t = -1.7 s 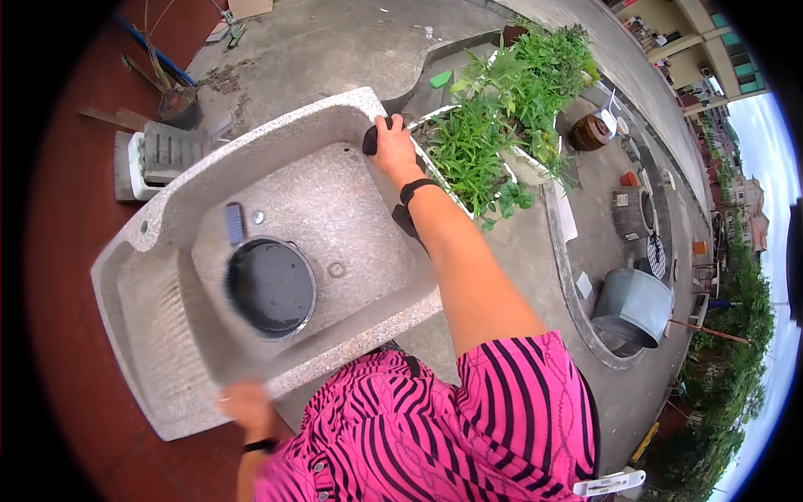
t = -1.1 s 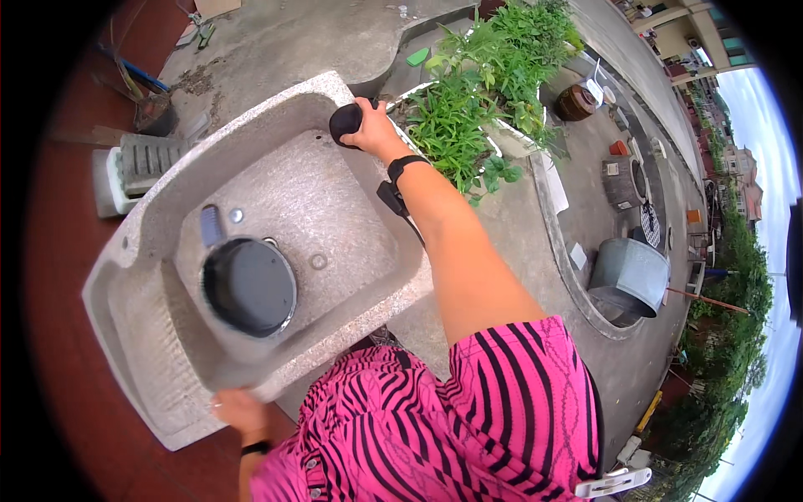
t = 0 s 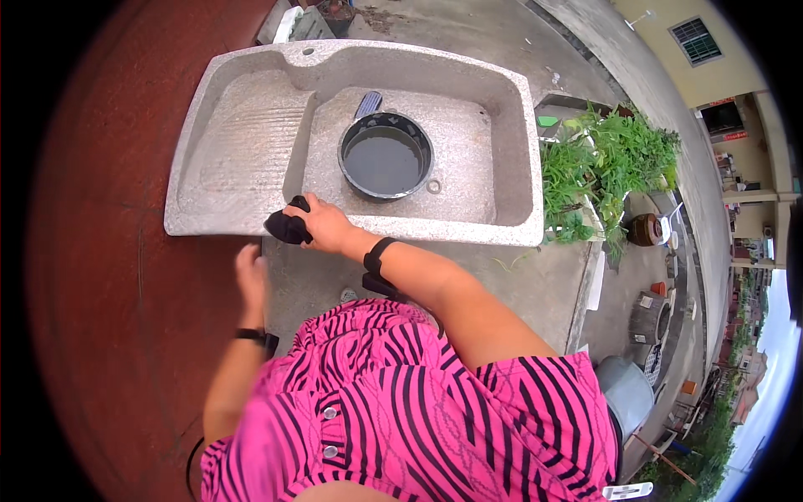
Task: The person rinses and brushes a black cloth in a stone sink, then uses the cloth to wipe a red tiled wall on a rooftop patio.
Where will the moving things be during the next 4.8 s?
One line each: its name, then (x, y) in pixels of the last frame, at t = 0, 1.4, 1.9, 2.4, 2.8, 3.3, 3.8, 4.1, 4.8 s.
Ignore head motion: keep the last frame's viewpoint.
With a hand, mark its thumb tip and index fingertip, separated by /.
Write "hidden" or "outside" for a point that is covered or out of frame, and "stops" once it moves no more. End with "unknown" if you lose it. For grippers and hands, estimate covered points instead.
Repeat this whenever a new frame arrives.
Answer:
black cloth: (289, 222) (285, 229) (239, 202) (188, 224) (188, 160) (226, 75) (207, 180) (251, 96) (267, 174)
left hand: (258, 260)/(254, 248) (284, 364)/(282, 364) (248, 363)/(246, 361) (182, 230)/(173, 227) (199, 212)/(182, 203) (203, 217)/(185, 201) (198, 222)/(182, 203) (199, 220)/(182, 202) (206, 203)/(192, 185)
right hand: (308, 246)/(290, 207) (314, 238)/(279, 215) (239, 201)/(233, 167) (211, 226)/(185, 213) (205, 155)/(184, 154) (228, 77)/(225, 61) (226, 194)/(199, 185) (259, 112)/(248, 96) (287, 203)/(262, 179)

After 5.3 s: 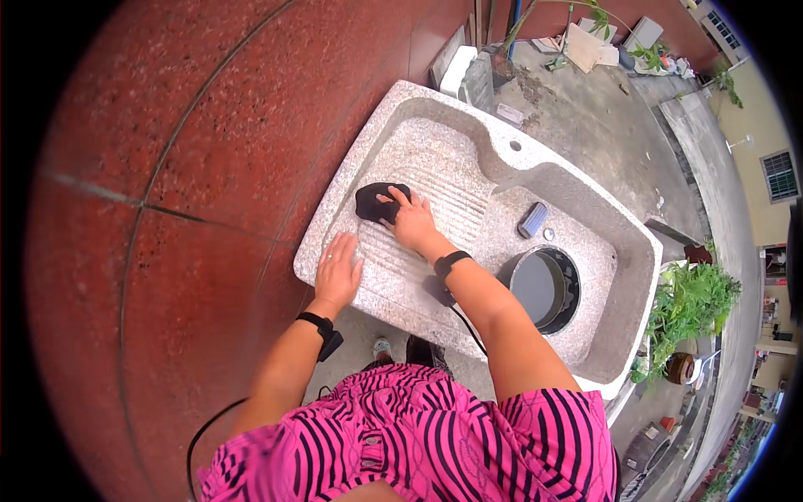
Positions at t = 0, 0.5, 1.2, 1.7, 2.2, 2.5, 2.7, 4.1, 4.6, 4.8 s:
black cloth: (379, 202) (444, 111) (518, 149) (412, 106) (355, 165) (385, 241) (439, 271) (467, 302) (500, 264) (433, 244)
left hand: (356, 261)/(349, 237) (351, 270)/(350, 247) (349, 273)/(348, 248) (350, 276)/(349, 249) (353, 272)/(338, 238) (366, 273)/(345, 235) (362, 287)/(353, 255) (392, 434)/(385, 433) (424, 472)/(422, 474) (409, 468)/(405, 469)
right hand: (383, 224)/(378, 198) (451, 125)/(446, 114) (522, 164)/(533, 148) (407, 111)/(414, 92) (344, 202)/(336, 179) (382, 281)/(376, 255) (431, 308)/(428, 286) (501, 317)/(481, 314) (532, 284)/(497, 275) (456, 261)/(423, 242)

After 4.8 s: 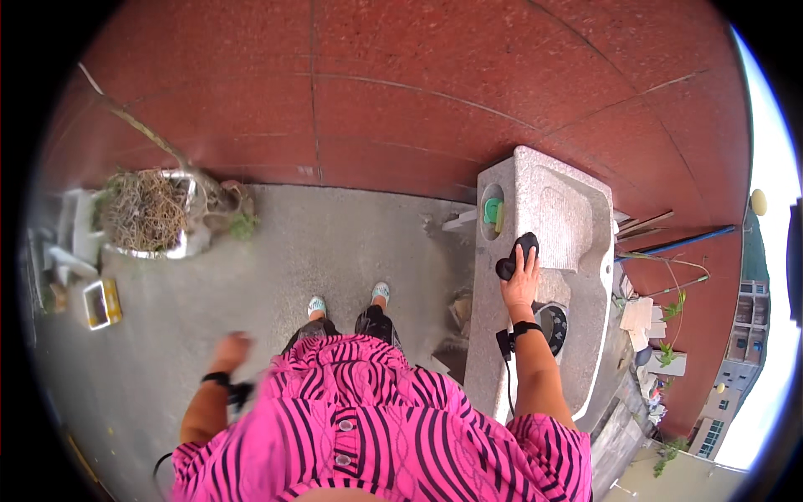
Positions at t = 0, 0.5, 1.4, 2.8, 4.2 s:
black cloth: (517, 255) (524, 175) (698, 107) hidden outside
left hand: (245, 340)/(239, 335) (426, 70)/(448, 29) unknown
right hand: (505, 280)/(519, 246) (522, 173)/(530, 158) (705, 99)/(729, 108) unknown

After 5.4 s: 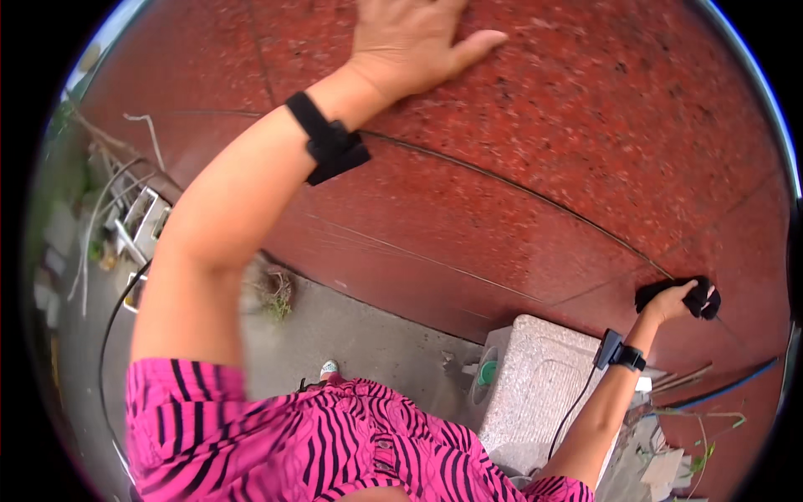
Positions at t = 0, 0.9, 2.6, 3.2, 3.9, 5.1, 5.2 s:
black cloth: (679, 297) (737, 277) (536, 311) (495, 239) (575, 276) (347, 236) (386, 256)
left hand: (496, 37)/outside (486, 14)/outside outside (447, 9)/outside (494, 28)/outside (256, 422)/(257, 418) (262, 419)/(259, 416)
right hand: (695, 280)/(708, 283) (742, 261)/(773, 256) (573, 310)/(560, 302) (467, 248)/(480, 216) (560, 254)/(590, 239) (354, 246)/(341, 235) (398, 270)/(387, 262)

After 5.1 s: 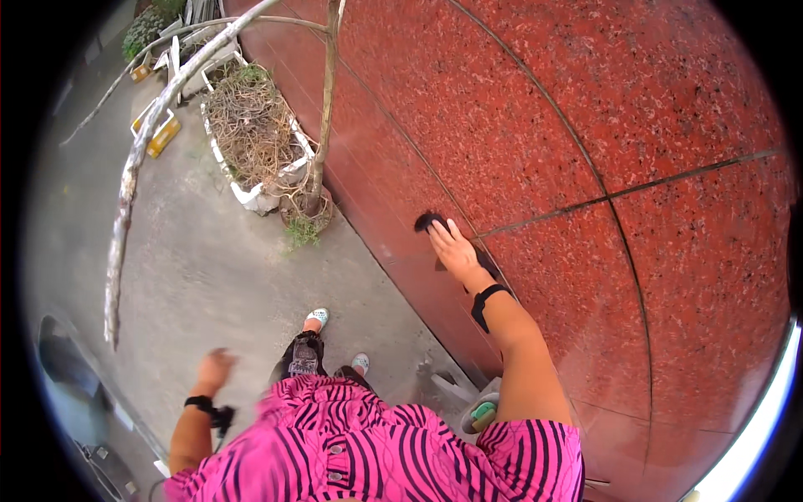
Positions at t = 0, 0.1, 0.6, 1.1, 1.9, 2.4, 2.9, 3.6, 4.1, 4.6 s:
black cloth: (435, 230) (453, 265) (630, 191) (449, 214) (606, 390) (512, 342) (419, 247) (512, 362) (448, 243) (493, 486)
left hand: (232, 363)/(233, 357) (242, 363)/(236, 355) (273, 361)/(263, 350) (252, 375)/(254, 373) (467, 251)/(485, 220) (651, 211)/(701, 215) unknown
right hand: (437, 243)/(429, 225) (458, 284)/(450, 270) (653, 192)/(664, 145) (460, 249)/(452, 224) (592, 392)/(617, 380) (526, 346)/(529, 340) (432, 254)/(429, 247) (528, 356)/(525, 351) (476, 249)/(469, 239) (509, 494)/(508, 487)

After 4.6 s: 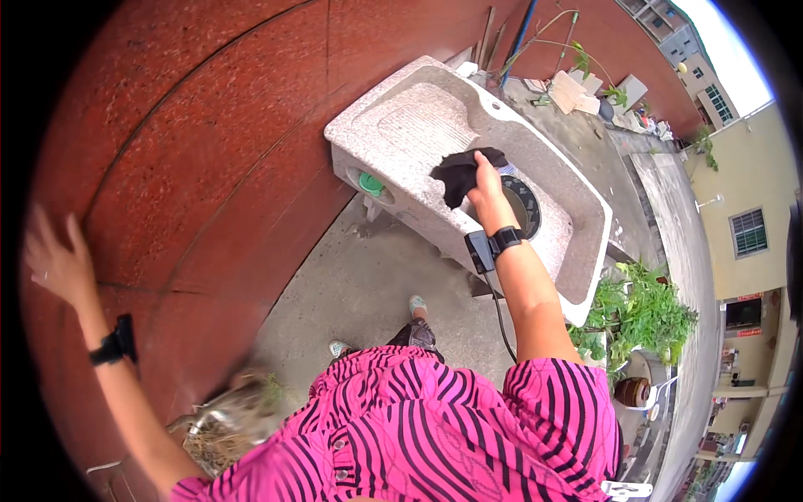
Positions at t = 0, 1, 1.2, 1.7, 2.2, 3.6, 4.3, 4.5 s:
black cloth: (462, 173) (490, 223) (499, 198) (488, 214) (498, 207) (518, 205) (555, 191) (548, 197)
right hand: (474, 152)/(465, 153) (491, 205)/(493, 212) (511, 184)/(511, 194) (498, 228)/(504, 216) (513, 211)/(519, 212) (520, 190)/(518, 197) (573, 181)/(556, 179) (549, 181)/(544, 184)

